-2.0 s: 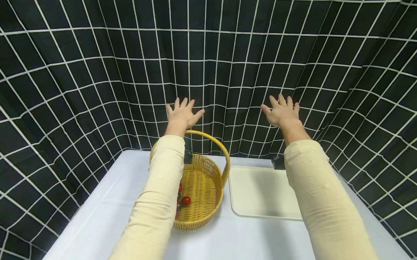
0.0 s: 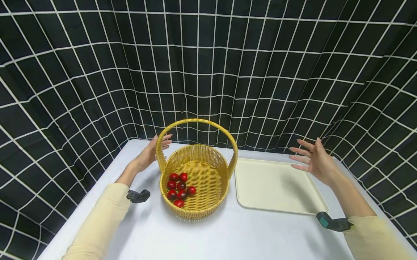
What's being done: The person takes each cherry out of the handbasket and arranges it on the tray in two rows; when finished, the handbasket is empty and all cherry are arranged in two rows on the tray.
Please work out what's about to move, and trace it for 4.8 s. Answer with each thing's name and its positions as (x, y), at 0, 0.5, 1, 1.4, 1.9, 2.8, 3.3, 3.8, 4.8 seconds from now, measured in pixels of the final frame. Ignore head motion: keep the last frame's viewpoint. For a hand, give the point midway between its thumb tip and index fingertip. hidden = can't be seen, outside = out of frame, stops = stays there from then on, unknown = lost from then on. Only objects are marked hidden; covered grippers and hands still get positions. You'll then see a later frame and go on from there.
left hand: (167, 135) (176, 154) (176, 162) stops
right hand: (310, 139) (287, 153) (265, 161) (251, 163) (229, 163) (204, 161) (195, 168) (191, 184) (191, 185)

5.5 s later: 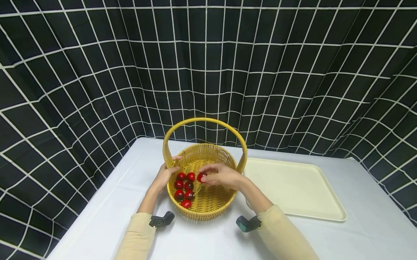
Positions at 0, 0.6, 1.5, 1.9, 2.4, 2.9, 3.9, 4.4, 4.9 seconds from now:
red cherry: (202, 177) (209, 178) (234, 187) (253, 187) (260, 177) (256, 174) stops
right hand: (204, 176) (211, 179) (235, 187) (256, 186) (263, 176) (260, 171) (260, 171) (262, 170) (265, 168)

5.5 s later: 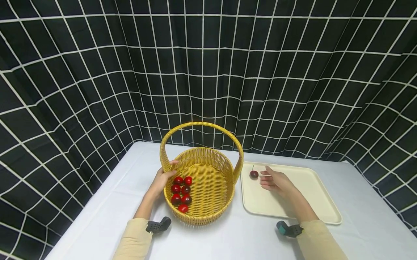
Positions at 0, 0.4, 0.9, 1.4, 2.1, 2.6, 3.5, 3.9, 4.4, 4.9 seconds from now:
red cherry: (183, 208) (183, 208) (183, 208) (183, 208) (183, 208) (183, 208) (183, 208) (182, 208) (183, 208) (187, 197)
right hand: (268, 171) (269, 173) (263, 176) (249, 179) (219, 179) (199, 187) (187, 203) (186, 208) (186, 209) (191, 197)

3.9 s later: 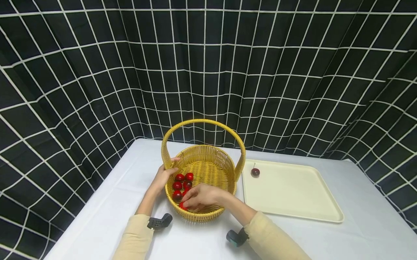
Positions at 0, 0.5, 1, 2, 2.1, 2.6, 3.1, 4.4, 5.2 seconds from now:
red cherry: (184, 205) (185, 205) (189, 194) (211, 184) (214, 185) (232, 193) (253, 188) (269, 174) (268, 173)
right hand: (187, 206) (188, 207) (193, 195) (214, 184) (217, 185) (236, 193) (257, 188) (274, 173) (273, 172)

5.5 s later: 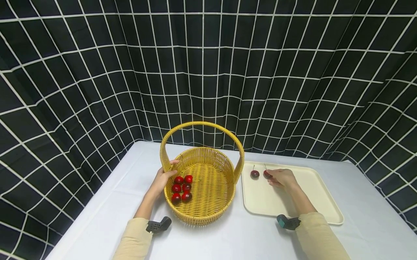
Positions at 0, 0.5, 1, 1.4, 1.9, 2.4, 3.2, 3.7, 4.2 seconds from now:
right hand: (274, 173) (275, 173) (281, 170) (283, 170) (278, 170) (264, 176) (230, 180) (213, 179) (201, 184)

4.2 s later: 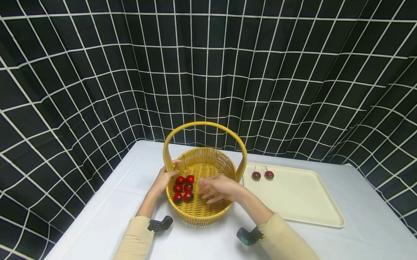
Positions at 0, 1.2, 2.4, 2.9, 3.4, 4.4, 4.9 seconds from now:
red cherry: (188, 196) (187, 197) (195, 191) (203, 188) (213, 187) (249, 192) (270, 191)
right hand: (203, 184) (194, 193) (198, 193) (206, 188) (216, 187) (253, 193) (273, 191)

